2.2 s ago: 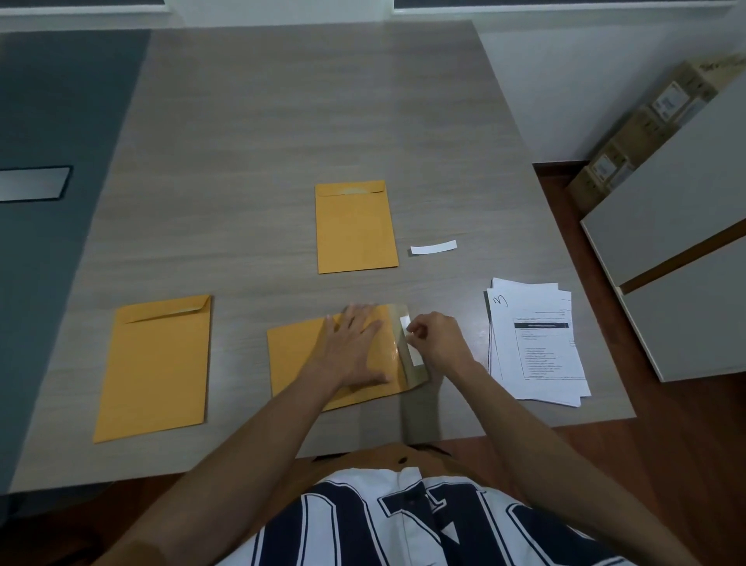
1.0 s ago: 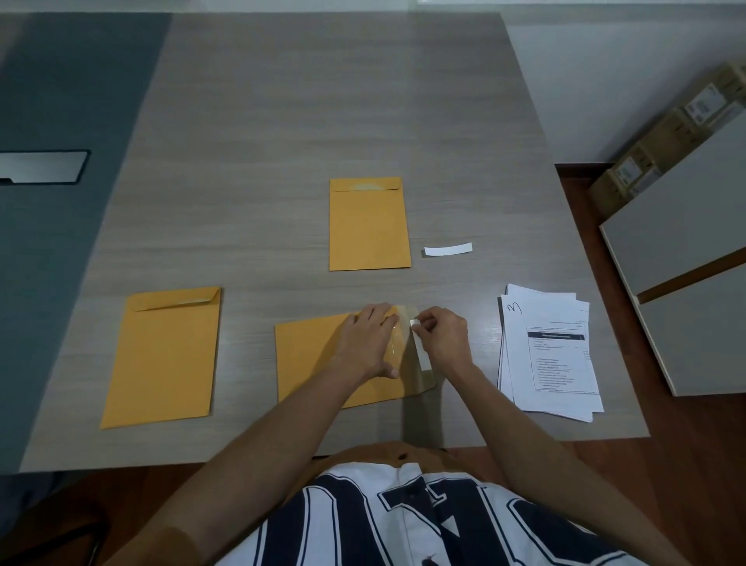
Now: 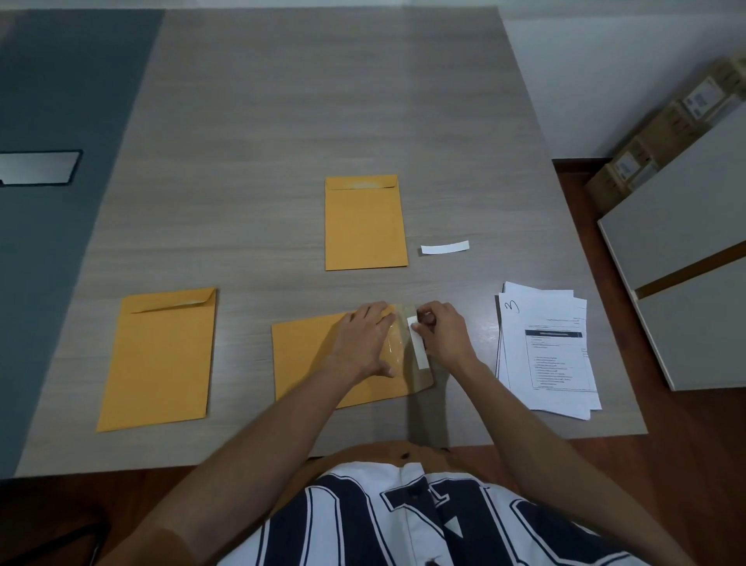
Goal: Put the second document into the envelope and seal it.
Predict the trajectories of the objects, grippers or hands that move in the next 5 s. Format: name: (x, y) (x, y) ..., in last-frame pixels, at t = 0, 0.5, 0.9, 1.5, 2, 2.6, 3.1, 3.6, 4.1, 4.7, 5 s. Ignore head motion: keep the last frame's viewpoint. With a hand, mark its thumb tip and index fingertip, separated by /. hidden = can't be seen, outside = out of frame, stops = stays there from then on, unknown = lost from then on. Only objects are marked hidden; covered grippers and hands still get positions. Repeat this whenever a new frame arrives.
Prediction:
yellow envelope: (345, 358) (344, 358) (345, 358) (344, 357) (345, 358) (345, 357) (345, 358) (350, 353) (351, 347) (352, 346) (369, 354)
white adhesive backing strip: (418, 344) (419, 345) (418, 346) (418, 343) (418, 344) (418, 345) (417, 344) (424, 296) (438, 231) (444, 224) (444, 226)
left hand: (395, 369)/(392, 309) (395, 368)/(392, 309) (396, 370)/(392, 308) (396, 370)/(393, 309) (395, 369)/(392, 309) (397, 370)/(393, 309) (397, 368)/(394, 309) (402, 344)/(379, 293) (396, 316)/(381, 277) (396, 316)/(380, 277) (396, 313)/(365, 287)
right hand: (419, 322)/(419, 313) (413, 326)/(416, 317) (412, 323)/(416, 315) (416, 317)/(418, 315) (417, 327)/(416, 312) (413, 322)/(417, 316) (412, 316)/(415, 317) (449, 281)/(452, 273) (463, 231)/(460, 225) (455, 228)/(467, 219) (419, 306)/(435, 289)

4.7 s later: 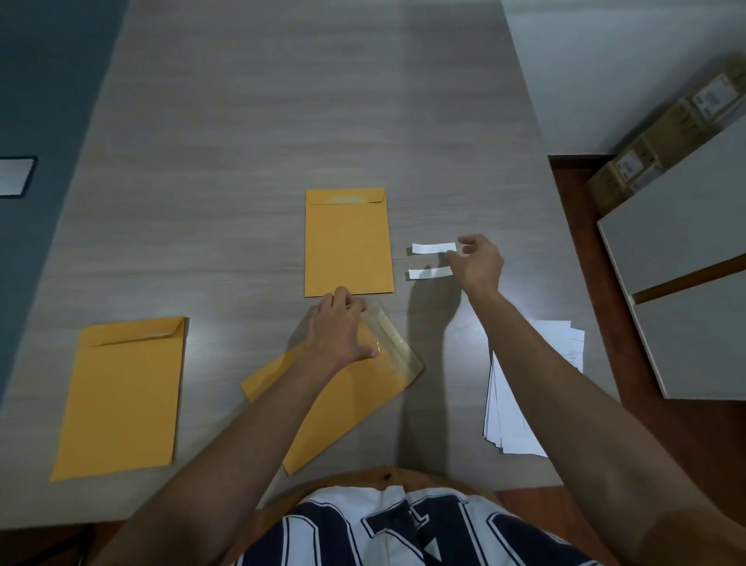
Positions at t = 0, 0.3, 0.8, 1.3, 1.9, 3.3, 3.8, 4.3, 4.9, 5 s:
yellow envelope: (331, 384) (349, 391) (347, 425) (347, 427) (352, 425) (352, 424) (351, 421) (341, 397) (348, 270) (350, 256)
left hand: (380, 351)/(364, 306) (379, 349)/(346, 318) (353, 379)/(354, 326) (337, 391)/(350, 352) (367, 396)/(359, 359) (342, 394)/(348, 352) (342, 364)/(328, 340) (323, 331)/(309, 331) (305, 225)/(296, 221) (307, 214)/(297, 210)
right hand: (446, 254)/(458, 243) (405, 341)/(423, 320) (395, 378)/(399, 359) (366, 400)/(376, 374) (416, 415)/(414, 390) (412, 404)/(409, 383) (397, 393)/(416, 368) (387, 349)/(402, 337) (379, 214)/(391, 213) (379, 202)/(389, 201)

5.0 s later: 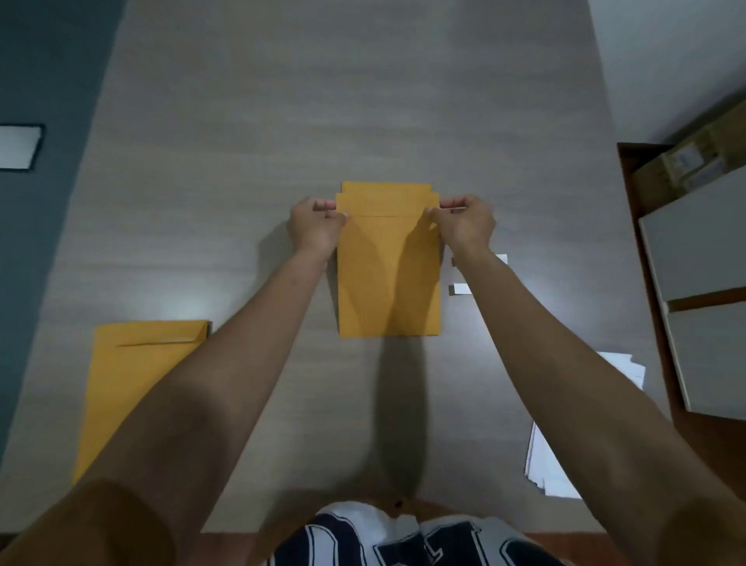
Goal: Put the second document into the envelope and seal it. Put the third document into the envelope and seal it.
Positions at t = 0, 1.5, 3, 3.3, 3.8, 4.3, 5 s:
yellow envelope: (131, 379) (150, 387) (351, 400) (350, 404) (346, 393) stops
left hand: (346, 213)/(336, 209) (224, 375)/(205, 366) (363, 441)/(355, 441) (372, 427)/(363, 423) (516, 422)/(510, 383) (574, 409)/(580, 349) (578, 407)/(592, 358)
right hand: (429, 205)/(441, 205) (307, 356)/(315, 345) (447, 413)/(437, 391) (448, 416)/(433, 396) (555, 438)/(576, 413) (588, 464)/(616, 444) (590, 465)/(619, 443)

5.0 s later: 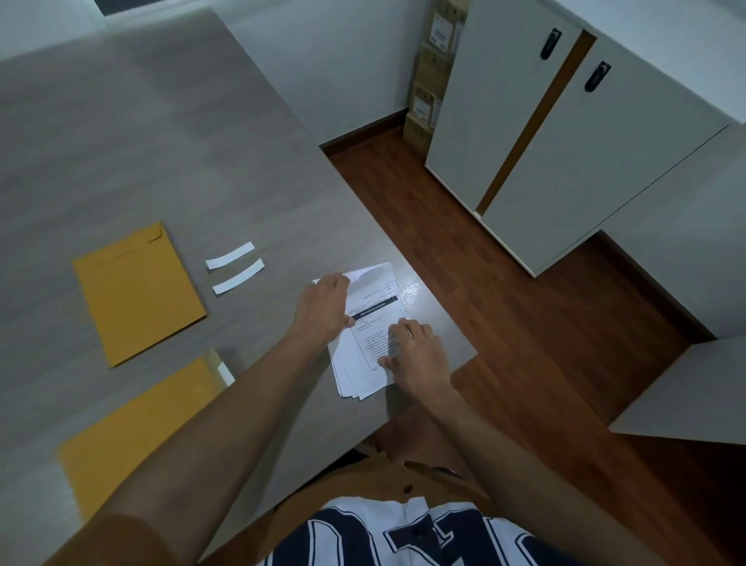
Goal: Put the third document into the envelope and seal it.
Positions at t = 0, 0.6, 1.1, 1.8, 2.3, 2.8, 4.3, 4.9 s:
printed document sheets marked 3: (371, 329) (372, 329) (370, 331) (372, 331) (372, 329) (300, 308) (398, 353) (391, 351)
left hand: (356, 320)/(344, 279) (359, 316)/(347, 274) (365, 299)/(347, 270) (362, 306)/(349, 276) (350, 311)/(342, 292) (269, 317)/(252, 300) (366, 348)/(347, 297) (368, 332)/(346, 311)
right hand: (379, 356)/(393, 327) (380, 358)/(393, 327) (380, 359)/(394, 327) (380, 361)/(393, 329) (380, 345)/(404, 310) (335, 313)/(346, 296) (421, 368)/(434, 358) (419, 366)/(432, 354)

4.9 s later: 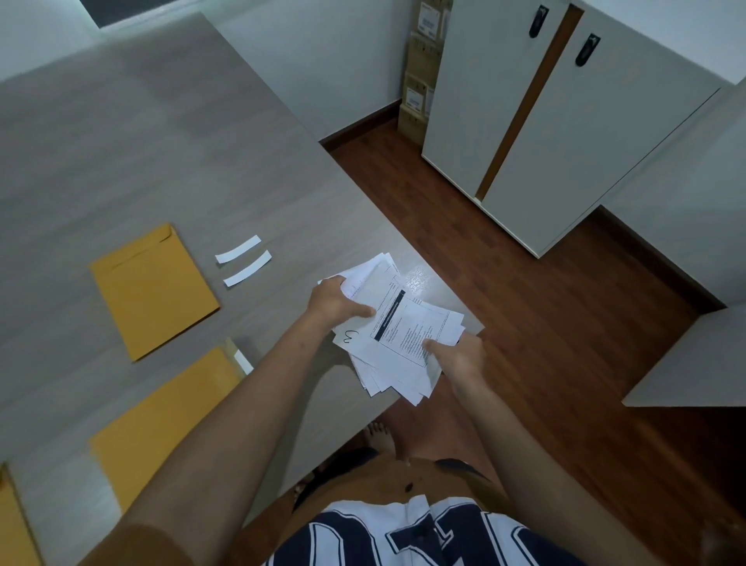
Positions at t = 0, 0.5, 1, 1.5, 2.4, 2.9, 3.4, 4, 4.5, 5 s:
yellow envelope: (167, 424) (167, 424) (167, 424) (167, 424) (167, 424) (167, 424) (167, 424) (173, 437) (167, 441) (164, 442)
printed document sheets marked 3: (400, 329) (358, 310) (215, 348) (146, 390) (157, 417) (144, 414) (183, 380) (288, 335) (281, 367) (265, 373)
left hand: (376, 312)/(353, 294) (318, 316)/(312, 298) (159, 372)/(156, 349) (111, 434)/(98, 414) (136, 452)/(114, 442) (120, 461)/(89, 459) (124, 425)/(110, 418) (249, 385)/(190, 372) (248, 392)/(191, 378) (244, 452)/(206, 360)
right hand: (428, 342)/(440, 330) (388, 310)/(399, 305) (250, 336)/(271, 302) (179, 363)/(185, 337) (189, 409)/(197, 378) (185, 401)/(195, 385) (209, 375)/(218, 354) (303, 332)/(313, 308) (290, 369)/(292, 353) (270, 360)/(271, 349)

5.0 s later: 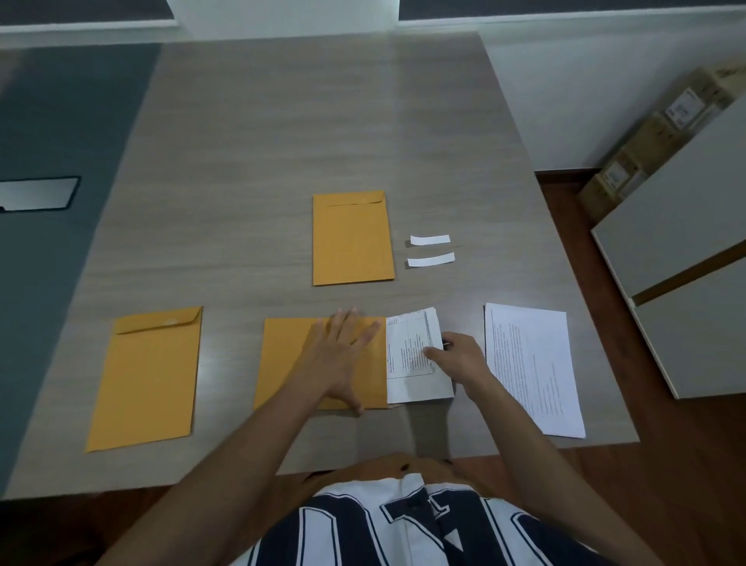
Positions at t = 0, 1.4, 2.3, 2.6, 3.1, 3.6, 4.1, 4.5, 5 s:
yellow envelope: (323, 363) (332, 366) (326, 368) (326, 367) (327, 368) (340, 365) stops
white adhesive backing strip: (388, 366) (388, 366) (386, 354) (387, 352) (387, 350) (409, 295) (432, 216) (434, 183) (431, 188)
left hand: (367, 409)/(375, 317) (371, 408)/(376, 308) (377, 382)/(378, 322) (378, 382)/(379, 322) (378, 381)/(379, 323) (393, 320)/(395, 298) (404, 245)/(403, 244) (404, 218)/(410, 217) (396, 222)/(404, 218)
right hand: (426, 348)/(427, 339) (388, 355)/(382, 357) (395, 338)/(397, 329) (395, 331)/(397, 328) (404, 327)/(403, 328) (431, 295)/(427, 285) (445, 244)/(445, 243) (445, 218)/(442, 215) (448, 218)/(448, 215)

